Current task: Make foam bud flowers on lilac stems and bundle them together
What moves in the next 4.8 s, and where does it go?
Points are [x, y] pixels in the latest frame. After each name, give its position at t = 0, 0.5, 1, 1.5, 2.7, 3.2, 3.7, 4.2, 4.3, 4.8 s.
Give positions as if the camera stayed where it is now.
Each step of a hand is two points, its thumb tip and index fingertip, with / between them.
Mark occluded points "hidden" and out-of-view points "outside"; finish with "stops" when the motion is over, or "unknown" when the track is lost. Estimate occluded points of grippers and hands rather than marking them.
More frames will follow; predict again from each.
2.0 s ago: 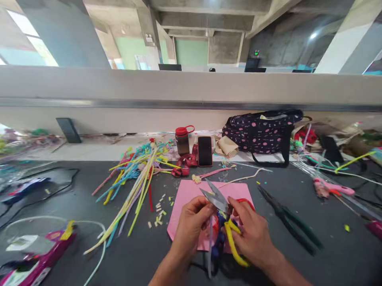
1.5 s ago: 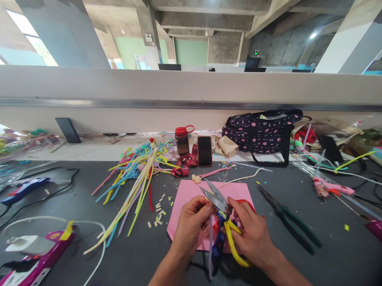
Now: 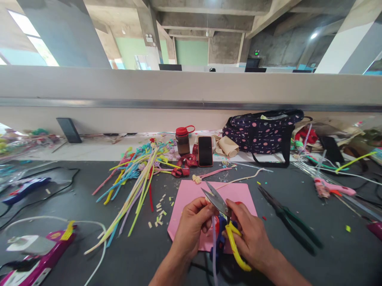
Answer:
scissors with yellow and red handles: [227, 214] [239, 205] [239, 204] [242, 202] [254, 208] [252, 210] [246, 212] [234, 214] [233, 214] [230, 216]
lilac stem with pale yellow foam bud: [214, 238] [214, 234] [220, 230] [215, 234] [224, 247] [226, 250] [218, 241] [209, 237] [208, 238] [213, 237]
left hand: [215, 204]/[214, 210] [213, 202]/[215, 210] [218, 209]/[217, 212] [212, 203]/[215, 209] [232, 221]/[234, 231] [234, 225]/[236, 235] [219, 207]/[221, 220] [210, 203]/[212, 212] stops
right hand: [232, 229]/[228, 202] [236, 219]/[236, 196] [232, 218]/[232, 197] [239, 215]/[238, 195] [241, 227]/[244, 196] [243, 227]/[243, 199] [240, 232]/[238, 201] [230, 230]/[230, 202] stops

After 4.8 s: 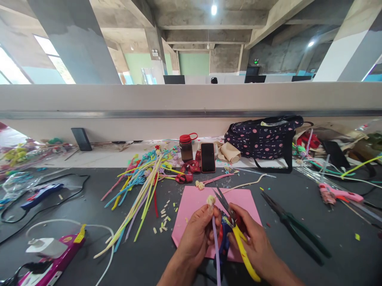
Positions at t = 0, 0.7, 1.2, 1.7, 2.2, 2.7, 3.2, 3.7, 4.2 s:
scissors with yellow and red handles: [232, 220] [232, 221] [232, 221] [242, 213] [241, 215] [231, 222] stops
lilac stem with pale yellow foam bud: [216, 240] [216, 242] [215, 242] [212, 241] [210, 243] [227, 244] [230, 245] stops
right hand: [232, 235]/[230, 208] [234, 236]/[231, 210] [231, 235]/[230, 210] [239, 227]/[238, 204] [237, 230]/[235, 206] [236, 238]/[232, 209] [239, 238]/[233, 207] stops

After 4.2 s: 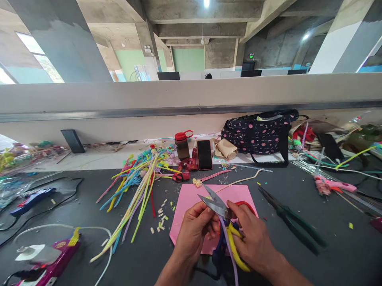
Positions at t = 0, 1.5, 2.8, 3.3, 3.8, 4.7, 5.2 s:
scissors with yellow and red handles: [228, 216] [236, 212] [233, 218] stops
lilac stem with pale yellow foam bud: [228, 241] [212, 241] [203, 239] [199, 240] [195, 244] stops
left hand: [215, 209]/[216, 213] [211, 209]/[214, 212] [212, 219]/[211, 218] stops
right hand: [238, 233]/[229, 203] [231, 225]/[230, 201] [231, 234]/[228, 206] [232, 234]/[229, 206] [240, 239]/[232, 208] [236, 239]/[232, 207] [236, 238]/[233, 207]

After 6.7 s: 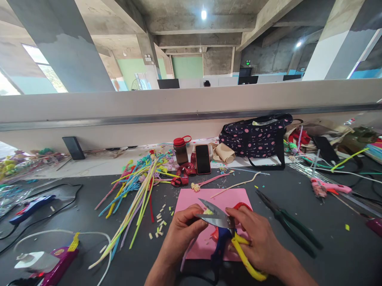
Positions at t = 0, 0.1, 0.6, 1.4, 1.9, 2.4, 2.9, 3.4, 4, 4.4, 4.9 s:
scissors with yellow and red handles: [231, 223] [231, 223] [231, 224] [232, 228] [232, 228] [232, 228] [231, 226] [231, 227] [231, 227] [245, 211] [235, 221]
lilac stem with pale yellow foam bud: [189, 247] [189, 247] [188, 247] [182, 249] [181, 250] [181, 251] [180, 253] [180, 253] [181, 253] [193, 239] [199, 248]
left hand: [208, 222]/[209, 223] [208, 222]/[209, 223] [207, 221]/[209, 222] [205, 224]/[206, 223] [204, 222]/[205, 223] [207, 227]/[207, 224] [206, 226]/[206, 227] [206, 226]/[206, 226] [206, 223]/[206, 225] [199, 218]/[203, 224] [198, 216]/[204, 227]
right hand: [235, 240]/[227, 212] [235, 241]/[227, 213] [236, 241]/[227, 213] [232, 248]/[224, 219] [233, 247]/[225, 217] [237, 246]/[226, 217] [236, 245]/[227, 216] [239, 243]/[226, 217] [234, 242]/[225, 216] [242, 224]/[240, 200] [232, 235]/[229, 209]

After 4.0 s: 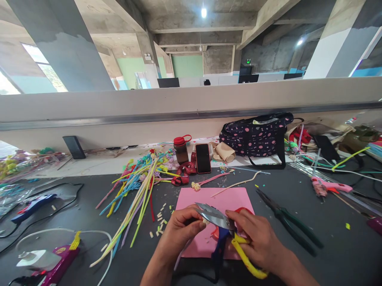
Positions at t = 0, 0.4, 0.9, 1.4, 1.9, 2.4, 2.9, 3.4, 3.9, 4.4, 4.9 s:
scissors with yellow and red handles: [232, 226] [245, 210] [236, 219] [229, 226] [230, 226] [229, 227] [240, 204] [240, 209] [226, 215] stops
lilac stem with pale yellow foam bud: [181, 251] [193, 237] [199, 247] [203, 247] [207, 246] [208, 248] [201, 246] [203, 254] [200, 280] [186, 278] [169, 258]
left hand: [206, 222]/[207, 224] [199, 217]/[203, 222] [199, 215]/[204, 226] [203, 217]/[207, 233] [206, 220]/[209, 231] [207, 220]/[210, 229] [202, 214]/[206, 222] [205, 217]/[211, 225] [207, 230]/[212, 247] [196, 237]/[201, 241] [174, 215]/[174, 221]
right hand: [234, 241]/[226, 215] [243, 223]/[240, 199] [233, 234]/[229, 208] [230, 242]/[225, 214] [229, 242]/[225, 213] [229, 246]/[224, 215] [240, 217]/[238, 196] [250, 218]/[244, 206] [209, 239]/[202, 218] [207, 234]/[201, 211] [223, 225]/[223, 220]

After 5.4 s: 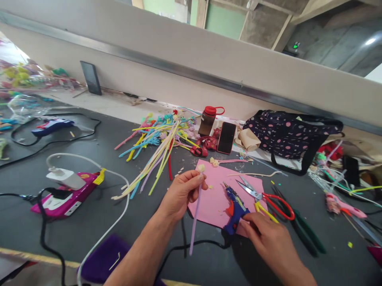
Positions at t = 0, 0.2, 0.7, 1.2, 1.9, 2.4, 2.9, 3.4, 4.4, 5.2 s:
lilac stem with pale yellow foam bud: [196, 211] [194, 209] [188, 206] [189, 205] [190, 205] [192, 206] stops
left hand: [204, 176]/[204, 180] [203, 175]/[203, 179] [196, 172]/[197, 177] [196, 172]/[197, 176] [197, 171]/[198, 176] [198, 172]/[199, 177] [200, 172]/[200, 176] [198, 172]/[198, 175] [203, 174]/[202, 177] [201, 174]/[201, 178]
right hand: [245, 224]/[243, 222] [233, 198]/[230, 200] [209, 189]/[211, 191] [207, 200]/[212, 202] [218, 214]/[215, 213] [252, 159]/[251, 161] [239, 163]/[239, 159] [257, 152]/[253, 151] [271, 178]/[271, 175] [244, 169]/[242, 170]

